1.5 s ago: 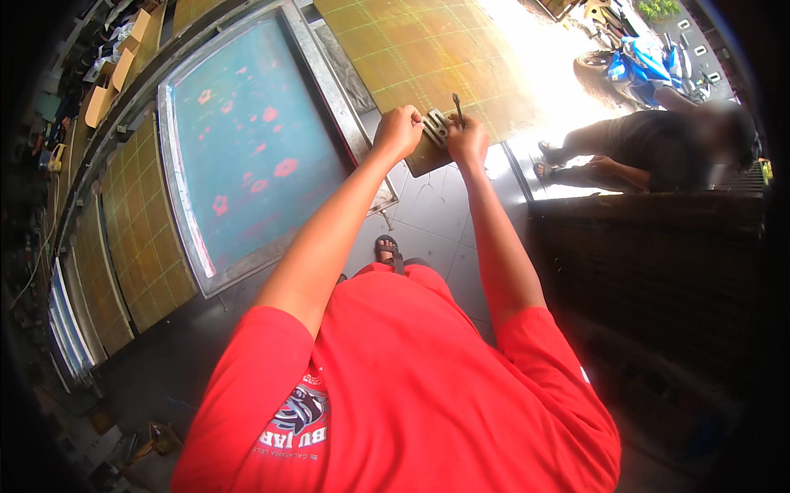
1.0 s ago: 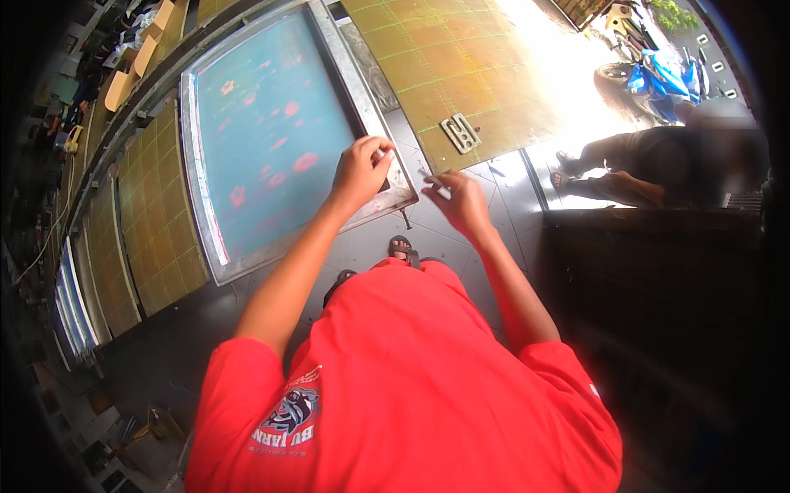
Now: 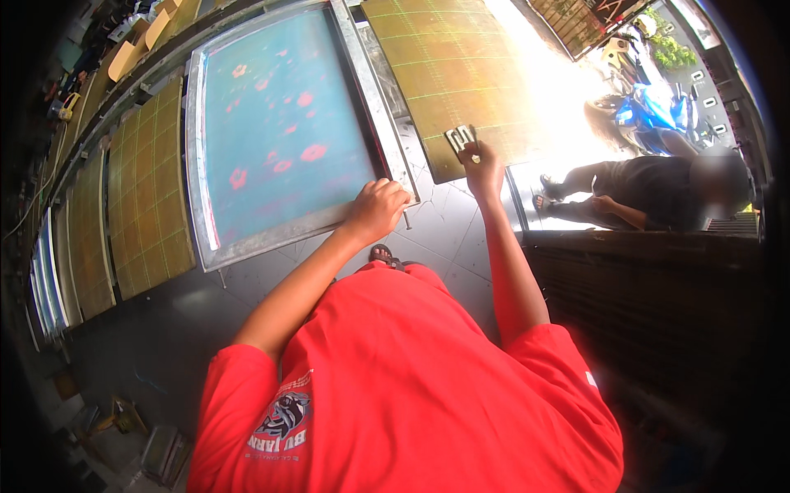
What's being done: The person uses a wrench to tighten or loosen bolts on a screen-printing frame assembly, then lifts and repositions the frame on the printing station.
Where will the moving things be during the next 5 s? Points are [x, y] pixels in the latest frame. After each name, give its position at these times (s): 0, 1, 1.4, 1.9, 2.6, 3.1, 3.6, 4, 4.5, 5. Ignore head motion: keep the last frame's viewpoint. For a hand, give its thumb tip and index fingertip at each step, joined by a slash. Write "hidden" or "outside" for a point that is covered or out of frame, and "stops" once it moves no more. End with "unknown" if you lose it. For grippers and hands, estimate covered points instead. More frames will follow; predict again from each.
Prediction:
dark open-ended wrench: [475, 153] [407, 205] [445, 182] [472, 129] [437, 210] [432, 201] [414, 204] [422, 204] [479, 216] [439, 208]
long metal bolt: [406, 221] [406, 221] [406, 221] [406, 221] [406, 221] [406, 221] [406, 221] [406, 221] [406, 221] [379, 223]
left hand: [403, 206]/[404, 205] [368, 221]/[364, 213] [368, 222]/[364, 214] [326, 245]/[319, 233] [355, 225]/[356, 211] [349, 226]/[349, 214] [349, 225]/[352, 212] [348, 232]/[353, 212] [231, 242]/[197, 224] [225, 249]/[206, 237]
right hand: [463, 154]/[469, 148] [414, 207]/[419, 206] [427, 189]/[428, 197] [472, 136]/[478, 134] [441, 214]/[440, 210] [441, 203]/[442, 202] [428, 201]/[430, 203] [428, 201]/[430, 202] [449, 212]/[450, 217] [426, 207]/[422, 208]

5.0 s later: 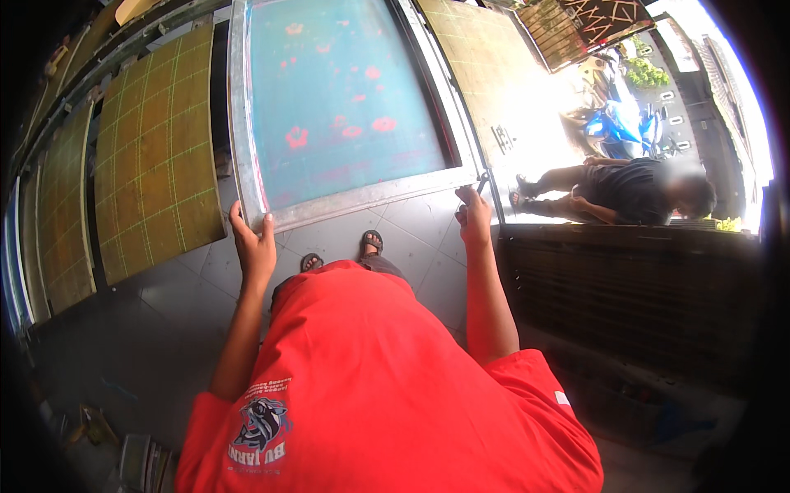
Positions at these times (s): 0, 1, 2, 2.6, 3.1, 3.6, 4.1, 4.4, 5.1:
dark open-ended wrench: [479, 190] [483, 198] [489, 202] [318, 227] [291, 228] [287, 227] [307, 207] [309, 217] [233, 253]
left hand: [267, 216]/[239, 202] [266, 216]/[240, 200] [273, 235]/[281, 237] [267, 247]/[272, 248] [255, 198]/[262, 210] [256, 200]/[261, 209] [303, 230]/[305, 211] [302, 223]/[304, 217] [227, 229]/[240, 254]
right hand: [470, 188]/[462, 189] [468, 192]/[465, 198] [485, 202]/[484, 196] [326, 237]/[322, 225] [306, 229]/[305, 230] [307, 222]/[300, 223] [311, 220]/[305, 198] [309, 226]/[307, 198] [352, 197]/[355, 176]

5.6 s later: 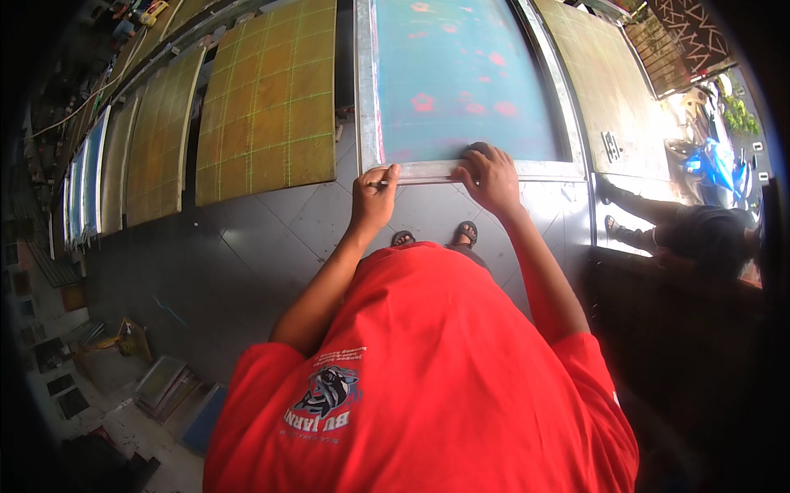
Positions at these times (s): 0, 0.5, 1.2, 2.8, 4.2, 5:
dark open-ended wrench: [375, 185] [376, 183] [341, 217] [371, 228] [351, 182] [352, 181]
left hand: [396, 166]/[384, 187] [391, 164]/[382, 187] [365, 206]/[350, 214] [376, 203]/[381, 209] [365, 178]/[363, 181] [365, 178]/[363, 180]
right hand: [461, 170]/[471, 153] [453, 184]/[477, 159] [460, 185]/[481, 160] [426, 201]/[424, 205] [374, 199]/[372, 204] [378, 196]/[376, 205]

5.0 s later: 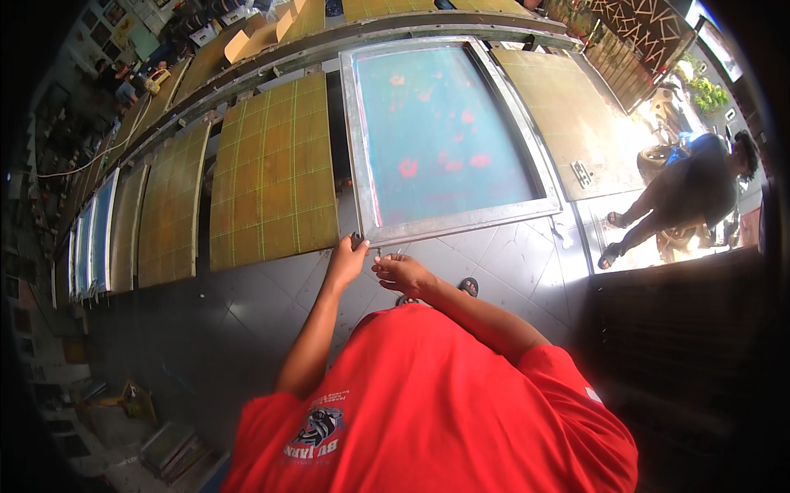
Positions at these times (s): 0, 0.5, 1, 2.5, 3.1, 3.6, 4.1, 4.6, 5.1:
dark open-ended wrench: [354, 245] [354, 244] [355, 246] [353, 251] [354, 253] [351, 255] [366, 281] [370, 287] [373, 289]
left hand: [365, 242]/[364, 244] [366, 241]/[364, 244] [365, 242]/[363, 244] [367, 240]/[364, 248] [365, 239]/[367, 248] [363, 242]/[364, 250] [384, 266]/[378, 273] [373, 265]/[377, 270] [375, 264]/[380, 273]
right hand: [378, 257]/[378, 265] [379, 258]/[377, 263] [379, 259]/[374, 263] [380, 257]/[375, 265] [378, 263]/[375, 268] [376, 264]/[378, 270] [487, 252]/[473, 257] [551, 220]/[546, 224] [550, 222]/[543, 227]

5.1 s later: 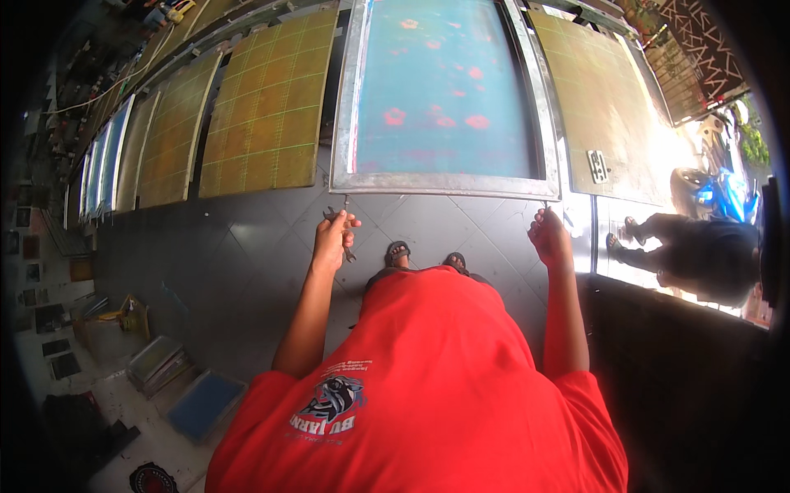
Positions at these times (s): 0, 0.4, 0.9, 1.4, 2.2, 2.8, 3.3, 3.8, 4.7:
right hand: [549, 209]/[540, 212] [551, 217]/[540, 218] [543, 232]/[535, 235] [534, 243]/[526, 247] [531, 246]/[522, 250] [526, 245]/[516, 249] [520, 247]/[508, 250] [415, 218]/[405, 224] [353, 199]/[347, 203]

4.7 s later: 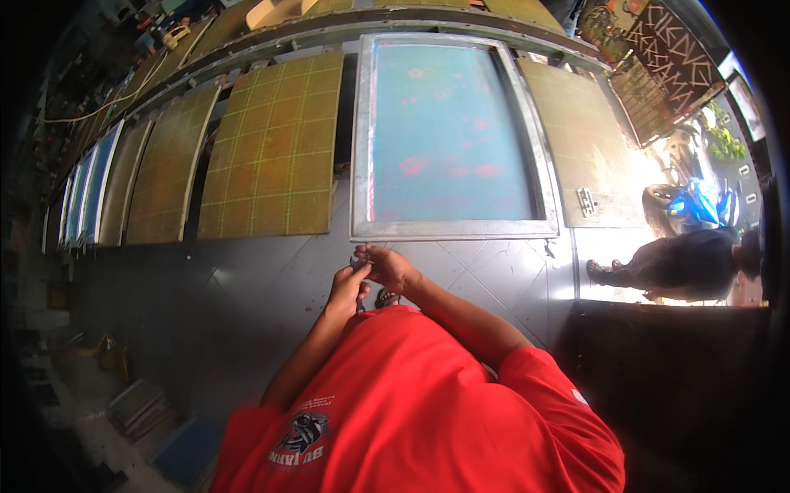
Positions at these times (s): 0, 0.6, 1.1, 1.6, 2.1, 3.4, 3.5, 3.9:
dark open-ended wrench: [358, 285] [355, 286] [356, 288] [358, 289] [359, 289] [357, 298] [361, 298] [354, 306]
long metal bolt: [365, 253] [362, 256] [363, 257] [361, 257] [362, 256] [360, 264] [362, 267] [395, 272]
left hand: [367, 266]/[369, 269] [363, 267]/[364, 272] [362, 267]/[362, 272] [363, 268]/[365, 272] [363, 269]/[366, 273] [352, 272]/[360, 279] [354, 273]/[364, 280] [347, 290]/[358, 290]
right hand: [365, 247]/[358, 251] [362, 248]/[360, 252] [363, 247]/[358, 252] [356, 246]/[363, 254] [359, 249]/[358, 256] [358, 250]/[355, 257] [353, 255]/[359, 263] [385, 255]/[388, 262]

